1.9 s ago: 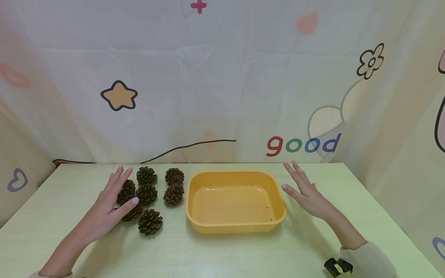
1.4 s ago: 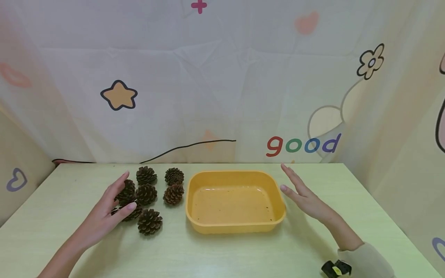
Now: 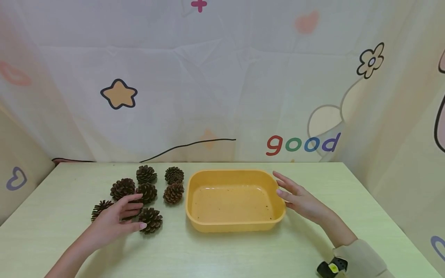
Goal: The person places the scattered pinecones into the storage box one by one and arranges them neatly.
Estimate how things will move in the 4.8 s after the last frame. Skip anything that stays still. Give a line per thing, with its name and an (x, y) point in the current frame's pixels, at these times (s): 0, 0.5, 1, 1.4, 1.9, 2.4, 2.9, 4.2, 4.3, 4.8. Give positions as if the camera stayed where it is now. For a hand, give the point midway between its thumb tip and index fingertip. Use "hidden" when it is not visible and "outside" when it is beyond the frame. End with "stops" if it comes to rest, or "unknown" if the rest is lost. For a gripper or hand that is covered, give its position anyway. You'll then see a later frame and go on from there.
brown pinecone: (150, 221) (150, 221) (153, 222) (155, 221) (158, 222) (157, 221) (161, 213) (200, 200) (203, 200) (221, 203)
left hand: (153, 203) (156, 209) (159, 212) (162, 213) (165, 215) (165, 213) (169, 206) (205, 193) (208, 192) (225, 195)

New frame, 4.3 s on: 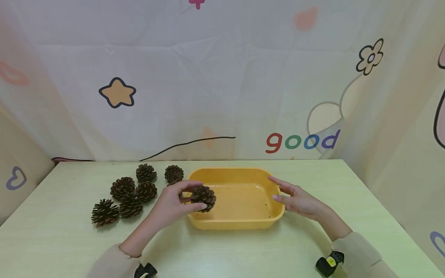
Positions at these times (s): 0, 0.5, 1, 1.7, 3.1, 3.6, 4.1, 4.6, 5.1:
brown pinecone: (203, 198) (221, 201) (238, 202) (253, 206) (266, 207) (265, 207) stops
left hand: (208, 190) (225, 193) (241, 194) (256, 198) (269, 204) (268, 203) (265, 200) (254, 192) (232, 179)

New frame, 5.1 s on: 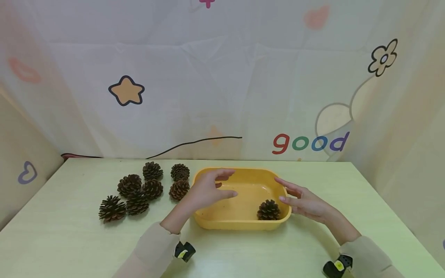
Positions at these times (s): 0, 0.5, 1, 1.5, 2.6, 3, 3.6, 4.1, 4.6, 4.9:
reddish-brown pinecone: (179, 191) (179, 191) (179, 191) (179, 191) (181, 188) (180, 188) (177, 187) (179, 186) (193, 190) (203, 191)
left hand: (238, 179) (220, 175) (203, 175) (190, 177) (191, 182) (191, 183) (188, 181) (190, 180) (201, 184) (211, 185)

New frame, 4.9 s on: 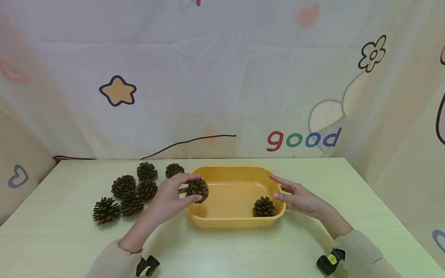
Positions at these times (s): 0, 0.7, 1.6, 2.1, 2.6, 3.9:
reddish-brown pinecone: (197, 190) (217, 197) (237, 204) (243, 206) stops
left hand: (205, 184) (224, 192) (243, 198) (250, 200) stops

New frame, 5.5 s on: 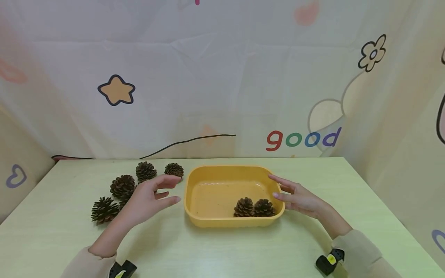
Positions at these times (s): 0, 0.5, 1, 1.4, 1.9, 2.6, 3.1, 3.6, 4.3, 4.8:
spiky dark pinecone: (105, 211) (105, 211) (105, 211) (105, 211) (105, 211) (105, 211) (106, 210) (104, 210) (103, 209) (117, 206)
left hand: (186, 186) (161, 188) (135, 189) (116, 189) (104, 193) (109, 199) (115, 199) (113, 199) (111, 199) (123, 198)

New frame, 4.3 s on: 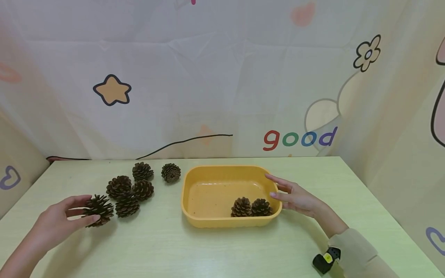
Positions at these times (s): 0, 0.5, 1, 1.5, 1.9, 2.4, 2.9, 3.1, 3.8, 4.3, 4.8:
spiky dark pinecone: (99, 210) (113, 207) (131, 204) (151, 202) (168, 201) (186, 199) (201, 197) (206, 197) (218, 199) (219, 204) (220, 207)
left hand: (108, 200) (119, 198) (137, 196) (157, 194) (173, 193) (190, 191) (203, 190) (208, 190) (221, 192) (223, 196) (223, 202)

